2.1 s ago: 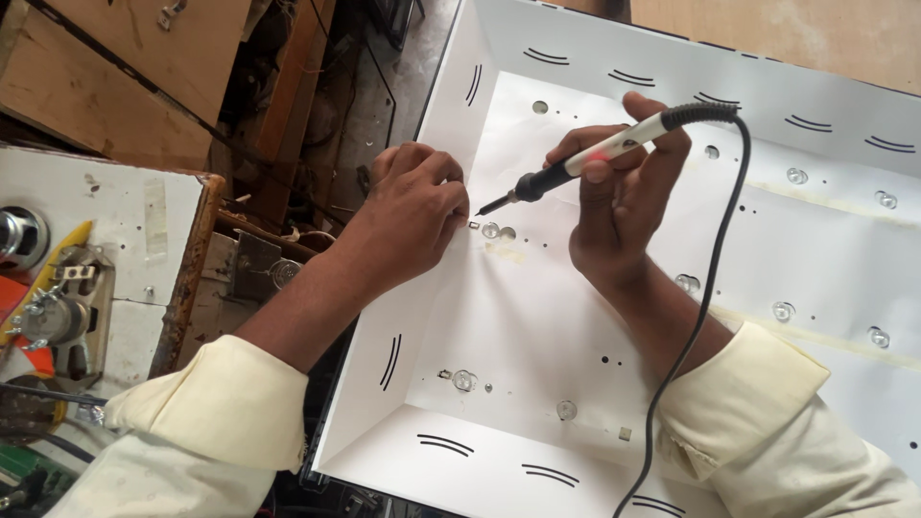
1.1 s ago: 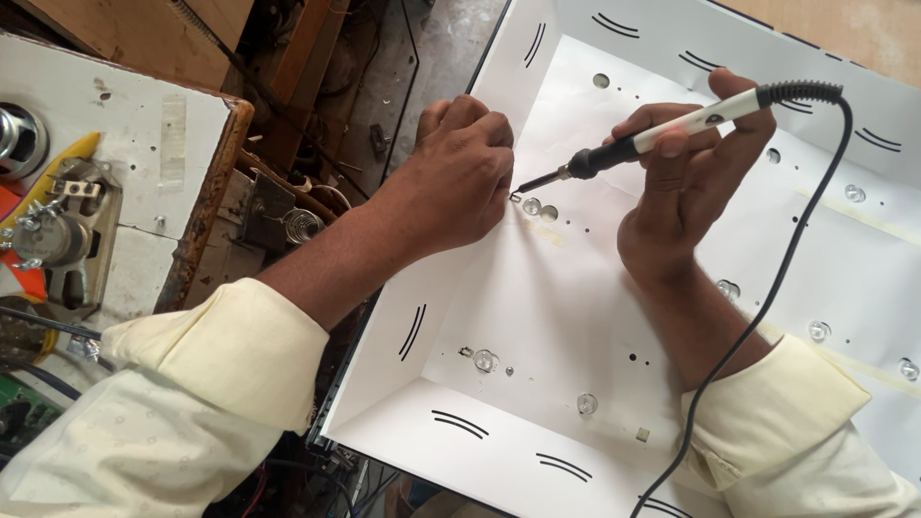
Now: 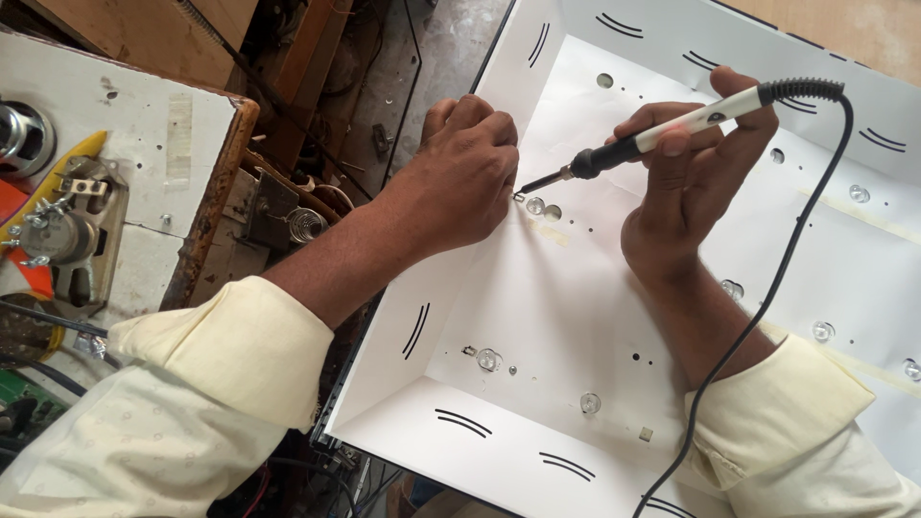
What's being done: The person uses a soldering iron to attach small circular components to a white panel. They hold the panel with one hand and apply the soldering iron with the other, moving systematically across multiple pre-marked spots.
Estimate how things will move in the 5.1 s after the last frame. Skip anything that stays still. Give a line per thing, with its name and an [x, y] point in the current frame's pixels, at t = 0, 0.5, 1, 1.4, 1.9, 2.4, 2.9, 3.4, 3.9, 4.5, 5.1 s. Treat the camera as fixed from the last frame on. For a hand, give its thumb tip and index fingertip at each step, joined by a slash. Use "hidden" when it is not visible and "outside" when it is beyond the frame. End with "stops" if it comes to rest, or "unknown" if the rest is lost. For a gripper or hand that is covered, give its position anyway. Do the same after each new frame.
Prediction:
white and black soldering iron: [652, 138] [665, 137] [667, 138] [680, 131] [694, 129] [694, 116] [707, 110] [705, 109] [703, 109] [713, 111] [705, 120]
left hand: [496, 172]/[493, 183] [420, 76]/[409, 78] [457, 130]/[462, 140] [490, 235]/[480, 227] [482, 221]/[494, 218] [497, 222]/[495, 218] [520, 213]/[507, 218] [496, 189]/[505, 193] [421, 96]/[462, 75] [498, 182]/[501, 198] [425, 87]/[363, 108]
right hand: [674, 132]/[713, 90] [690, 136]/[734, 93] [691, 142]/[746, 88] [701, 142]/[771, 82] [719, 133]/[787, 84] [717, 131]/[788, 86] [733, 121]/[776, 89] [731, 120]/[779, 83] [729, 122]/[786, 71] [738, 120]/[792, 77] [733, 128]/[790, 81]

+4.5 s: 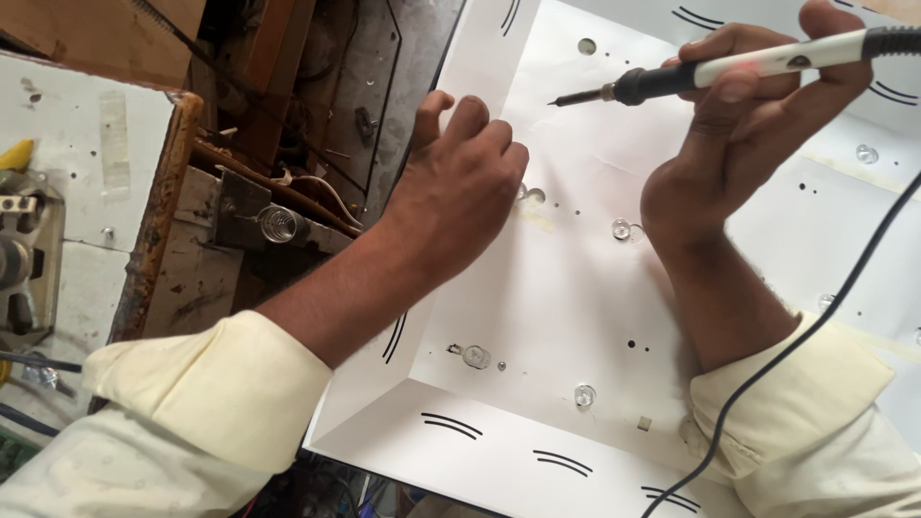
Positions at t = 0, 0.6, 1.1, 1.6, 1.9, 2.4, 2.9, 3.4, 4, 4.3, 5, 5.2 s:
white and black soldering iron: [709, 73] [701, 84] [686, 86] hidden hidden hidden hidden hidden hidden hidden hidden hidden
left hand: [486, 164]/[491, 181] [404, 66]/[342, 91] [491, 154]/[473, 160] [473, 199]/[502, 174] [420, 242]/[473, 177] [404, 246]/[424, 201] [410, 210]/[421, 191] [377, 241]/[387, 220] [376, 247]/[388, 224] stops
right hand: [737, 81]/[796, 31] [732, 91]/[793, 35] [714, 91]/[723, 72] unknown

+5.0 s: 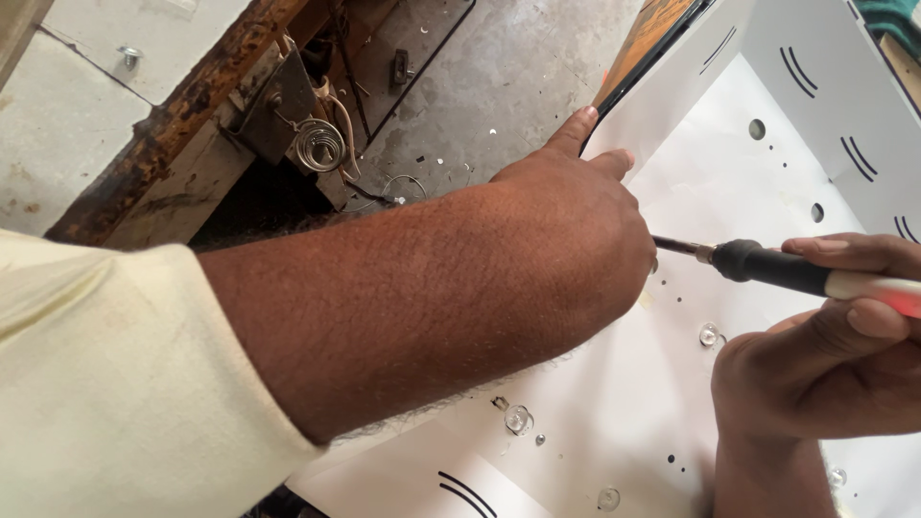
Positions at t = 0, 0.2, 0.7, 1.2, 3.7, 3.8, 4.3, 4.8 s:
left hand: [464, 320]/[482, 291] [465, 321]/[482, 293] [516, 323]/[536, 291] [555, 306]/[575, 274] [570, 236]/[581, 233] [572, 236]/[580, 236] [600, 264]/[590, 259] [634, 450]/[680, 363]

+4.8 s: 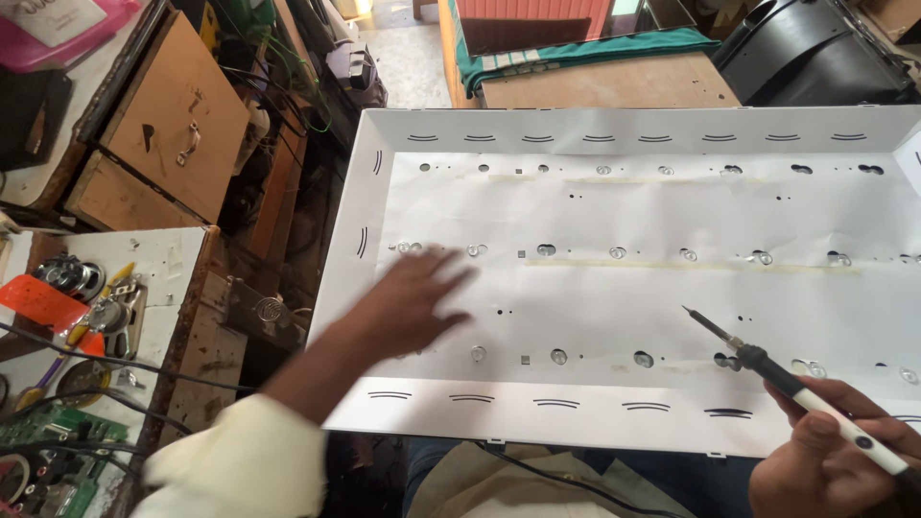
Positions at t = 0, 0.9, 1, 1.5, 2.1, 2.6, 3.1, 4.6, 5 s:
white and black soldering iron: [813, 403] [792, 413] [792, 411] [799, 413] [800, 417] [794, 420] [821, 427] outside outside
left hand: [473, 320]/[471, 267] [535, 316]/[544, 265] [535, 312]/[545, 267] [530, 292]/[550, 271] [535, 288]/[553, 257] [600, 314]/[621, 277] [616, 308]/[631, 273] [727, 327]/[753, 292] [765, 322]/[796, 291]
right hand: [812, 419]/[855, 423] [797, 419]/[838, 434] [798, 414]/[837, 434] [807, 416]/[848, 434] [811, 420]/[847, 437] [800, 423]/[837, 437] [823, 435]/[858, 451] outside outside

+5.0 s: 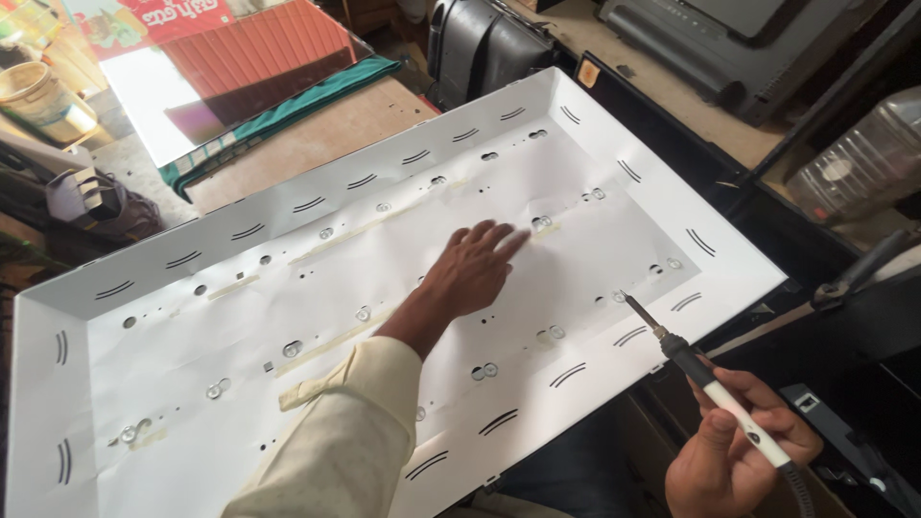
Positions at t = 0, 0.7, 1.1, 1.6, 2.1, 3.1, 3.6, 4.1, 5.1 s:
white and black soldering iron: [719, 396] [727, 406] [726, 398] [747, 404] [715, 396] [643, 339] [314, 195] [246, 167] [223, 196]
left hand: [509, 270]/[520, 232] [550, 260]/[553, 227] [549, 253]/[553, 224] [598, 234]/[598, 195] [589, 244]/[580, 203] [195, 345]/[163, 312] [208, 331]/[193, 291] [252, 311]/[236, 265] [251, 316]/[239, 273]
right hand: [720, 401]/[754, 406] [733, 413]/[765, 412] [729, 405]/[763, 403] [748, 414]/[781, 407] [714, 406]/[729, 380] [599, 300]/[613, 280] [310, 185]/[335, 122] [241, 159]/[258, 116] [219, 188]/[236, 140]

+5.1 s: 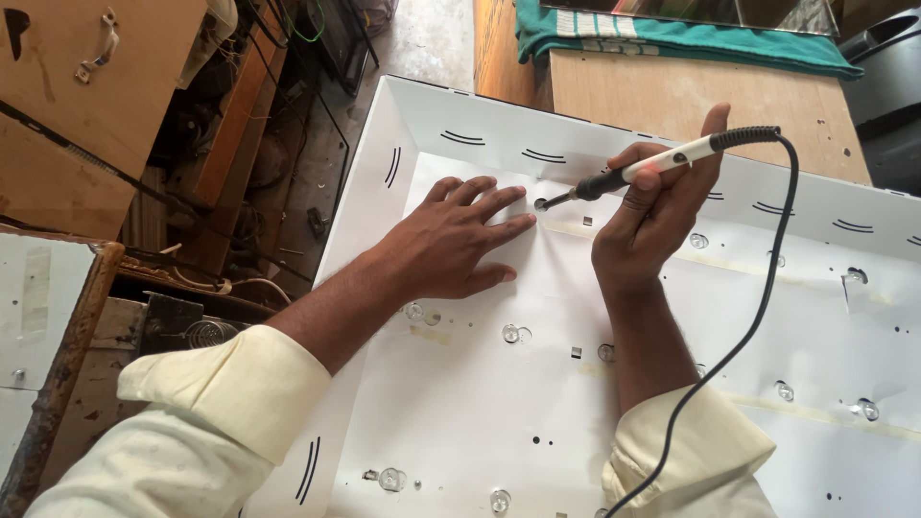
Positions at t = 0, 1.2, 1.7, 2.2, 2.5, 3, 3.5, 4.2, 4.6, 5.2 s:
white and black soldering iron: [635, 171] [633, 171] [628, 174] [624, 174] [621, 174] [615, 174] stops
right hand: [651, 169]/[721, 124] [646, 169]/[708, 123] [638, 173]/[704, 124] [636, 173]/[695, 122] [635, 172]/[693, 123] [627, 174]/[685, 123] [624, 172]/[670, 127] [622, 168]/[665, 130] stops

